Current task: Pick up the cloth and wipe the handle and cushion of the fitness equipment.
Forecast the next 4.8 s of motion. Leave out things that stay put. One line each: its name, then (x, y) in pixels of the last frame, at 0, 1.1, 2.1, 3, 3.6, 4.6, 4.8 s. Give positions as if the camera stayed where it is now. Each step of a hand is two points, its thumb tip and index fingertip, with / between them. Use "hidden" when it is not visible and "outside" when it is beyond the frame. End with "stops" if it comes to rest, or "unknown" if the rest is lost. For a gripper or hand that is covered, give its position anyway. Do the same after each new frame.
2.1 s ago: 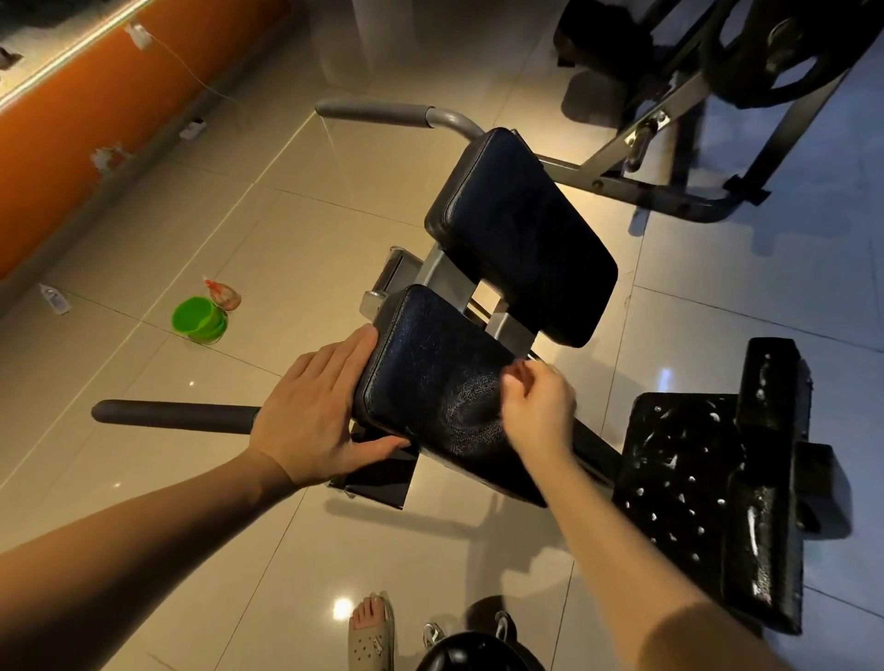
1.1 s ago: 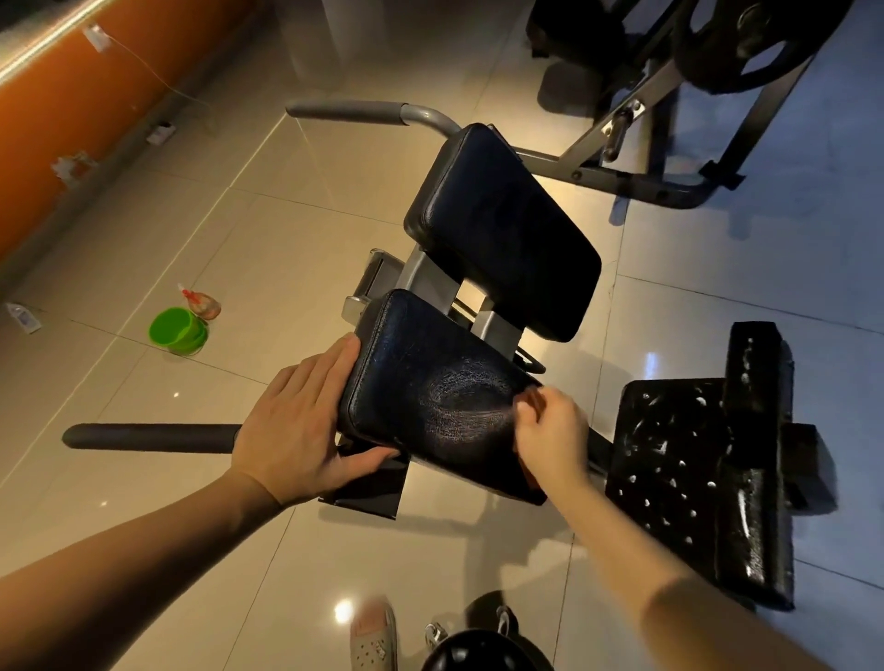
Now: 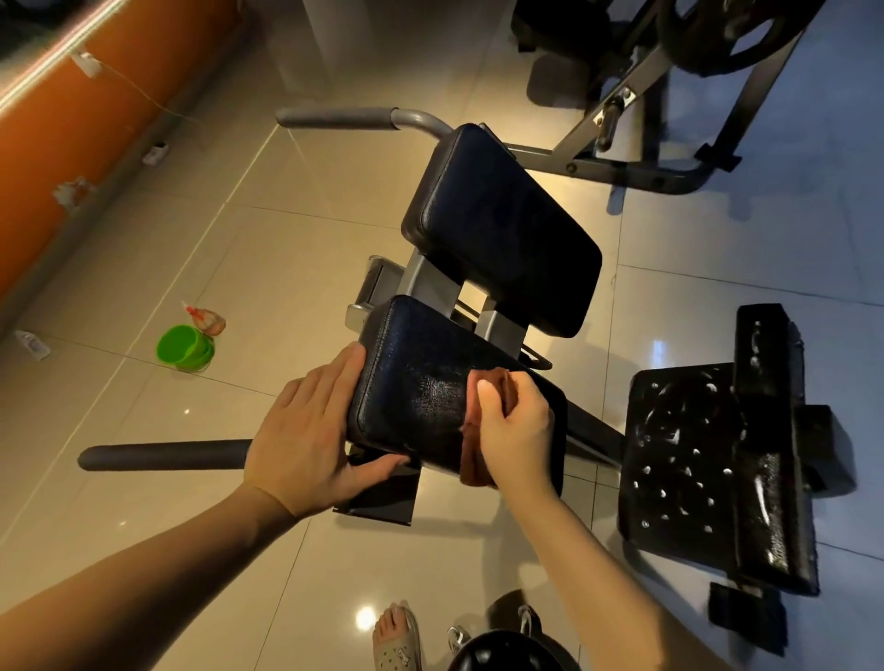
reddish-brown cloth: (482, 422) (473, 390) (513, 391) (492, 429) (445, 372) (451, 351) (438, 362)
right hand: (488, 380)/(486, 392) (458, 366)/(474, 367) (511, 399)/(512, 392) (492, 435)/(494, 432) (444, 377)/(445, 378) (477, 314)/(477, 313) (435, 341)/(456, 331)

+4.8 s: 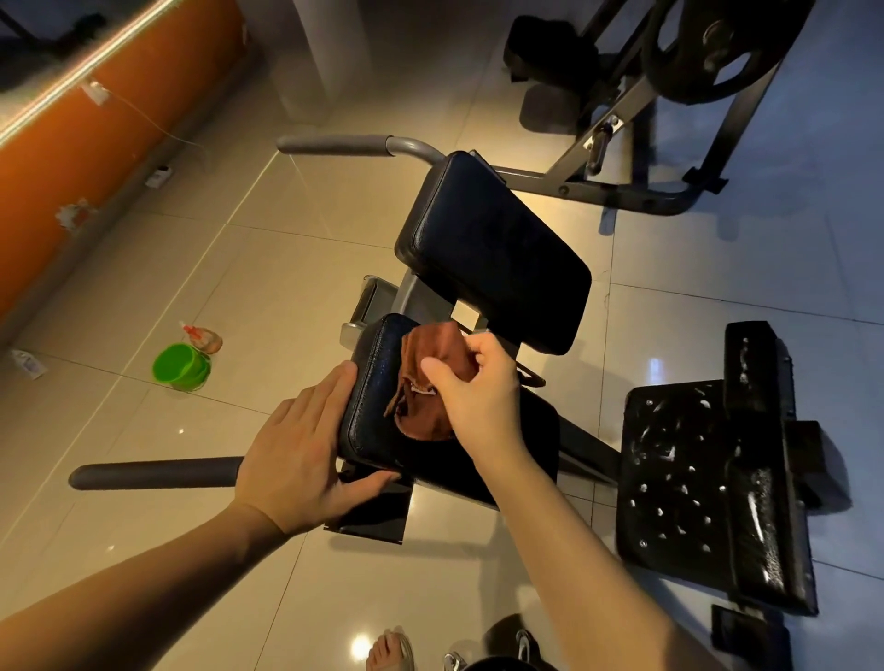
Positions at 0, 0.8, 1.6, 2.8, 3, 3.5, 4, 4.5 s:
reddish-brown cloth: (430, 379) (410, 349) (439, 326) (542, 395) (495, 365) (568, 441) (560, 474) (548, 536)
left hand: (395, 467)/(352, 364) (397, 463)/(352, 365) (393, 468)/(352, 364) (473, 431)/(420, 355) (505, 504)/(479, 411) (489, 473)/(490, 405) (464, 520)/(462, 442) (453, 526)/(453, 450)
right hand: (426, 359)/(447, 349) (395, 351)/(421, 318) (437, 333)/(429, 313) (526, 376)/(517, 379) (488, 348)/(476, 343) (566, 421)/(563, 410) (563, 453)/(559, 443) (561, 510)/(559, 497)

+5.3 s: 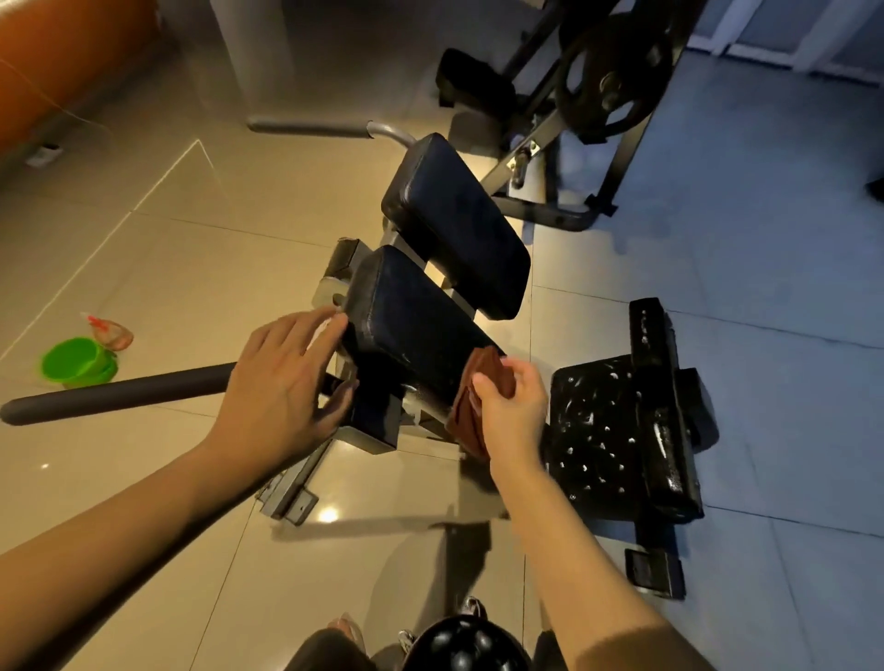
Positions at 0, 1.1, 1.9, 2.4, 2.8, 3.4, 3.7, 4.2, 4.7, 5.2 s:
reddish-brown cloth: (477, 398) (408, 346) (430, 364) (457, 449) (455, 479) (481, 513) (480, 520) (496, 520) (471, 499) (399, 379)
left hand: (354, 382)/(342, 318) (353, 397)/(347, 332) (369, 385)/(349, 340) (457, 453)/(448, 412) (441, 459)/(438, 458) (462, 514)/(470, 508) (470, 547)/(465, 537) (496, 563)/(499, 531) (449, 518)/(440, 479) (377, 454)/(354, 412)
right hand: (481, 374)/(497, 358) (409, 341)/(399, 320) (426, 353)/(427, 306) (444, 438)/(456, 387) (464, 478)/(474, 461) (504, 530)/(490, 468) (485, 496)/(487, 485) (499, 510)/(497, 494) (476, 495)/(474, 478) (413, 389)/(398, 374)

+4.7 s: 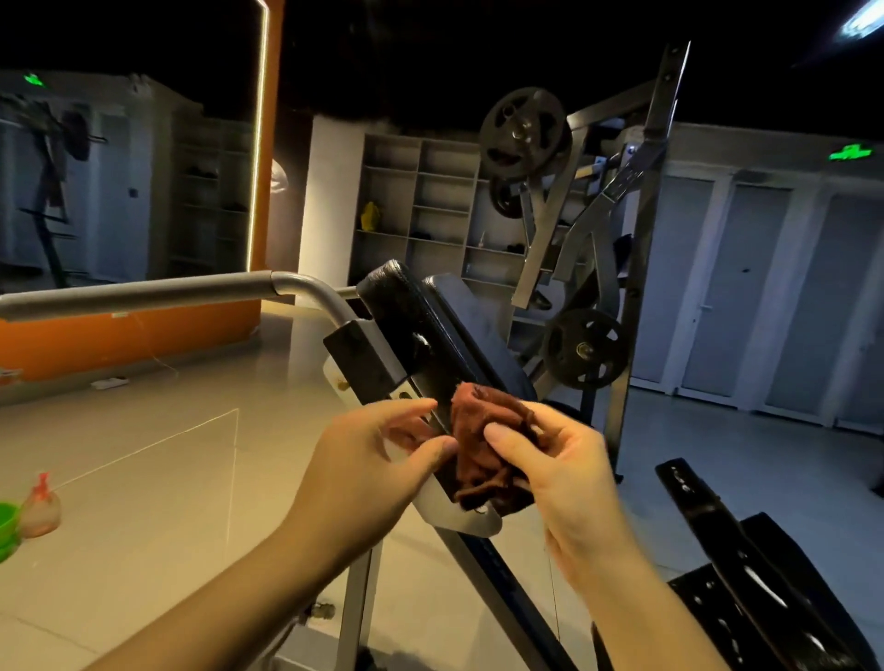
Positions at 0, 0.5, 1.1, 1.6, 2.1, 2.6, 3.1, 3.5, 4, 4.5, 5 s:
reddish-brown cloth: (486, 445) (413, 308) (401, 309) (400, 302) (401, 316) (446, 408) (481, 453) (495, 488) (449, 415) (397, 320) (376, 302)
left hand: (456, 433)/(446, 403) (371, 376)/(360, 327) (373, 368)/(357, 327) (369, 371)/(356, 326) (381, 396)/(359, 328) stops
right hand: (492, 427)/(491, 398) (423, 332)/(413, 296) (400, 307)/(397, 287) (394, 264)/(398, 265) (396, 289)/(396, 282) (438, 371)/(439, 362) (479, 420)/(478, 410) (495, 460)/(497, 447) (452, 388)/(454, 376) (400, 285)/(402, 279) (372, 262)/(376, 256)

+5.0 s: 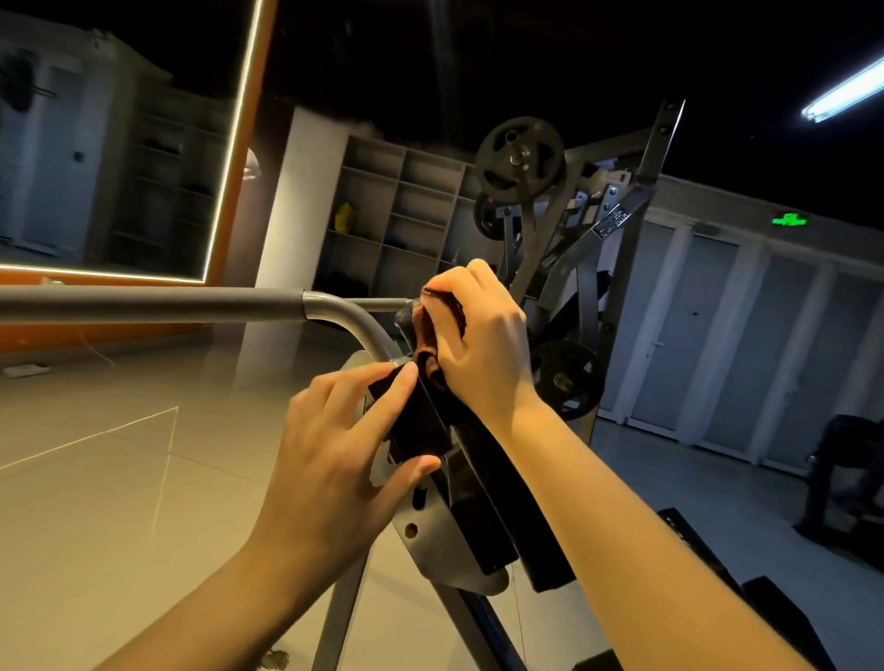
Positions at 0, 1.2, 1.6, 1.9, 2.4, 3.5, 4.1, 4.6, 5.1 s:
reddish-brown cloth: (428, 339) (471, 394) (549, 588) (500, 469) (581, 609) (555, 617) (517, 260) (471, 410) (543, 541)
left hand: (433, 453)/(406, 370) (435, 458)/(404, 371) (434, 458)/(404, 370) (428, 461)/(401, 371) (551, 593)/(516, 542) (558, 548)/(545, 570) (424, 432)/(404, 378) (414, 441)/(396, 381) (437, 459)/(413, 373)
right hand: (430, 293)/(433, 285) (477, 344)/(477, 338) (542, 542)/(538, 531) (507, 422)/(506, 414) (602, 551)/(596, 546) (576, 572)/(555, 572) (530, 274)/(528, 267) (484, 443)/(473, 425) (552, 486)/(551, 489)

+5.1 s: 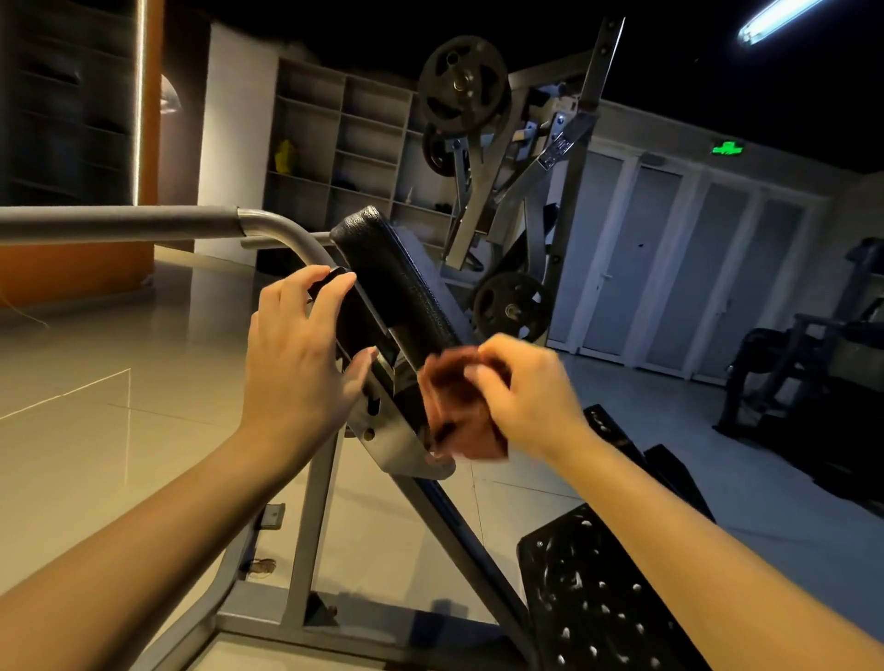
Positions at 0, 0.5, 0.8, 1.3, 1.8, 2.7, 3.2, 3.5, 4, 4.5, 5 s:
reddish-brown cloth: (461, 404) (434, 317) (423, 308) (431, 311) (509, 449) (474, 423) (455, 407) (447, 377) (517, 476) (636, 584) (642, 591)
left hand: (373, 351)/(345, 278) (371, 349)/(342, 277) (370, 351)/(341, 280) (372, 351)/(342, 279) (393, 372)/(390, 325) (430, 454)/(420, 389) (422, 452)/(411, 393) (431, 446)/(421, 376) (458, 461)/(454, 418) (617, 541)/(606, 545) (612, 542)/(614, 537)
right hand: (467, 362)/(467, 366) (462, 282)/(468, 265) (411, 290)/(433, 270) (437, 293)/(450, 287) (509, 432)/(521, 425) (487, 399)/(492, 396) (469, 385)/(472, 378) (457, 345)/(463, 344) (518, 452)/(521, 442) (610, 557)/(651, 501) (663, 561)/(655, 553)

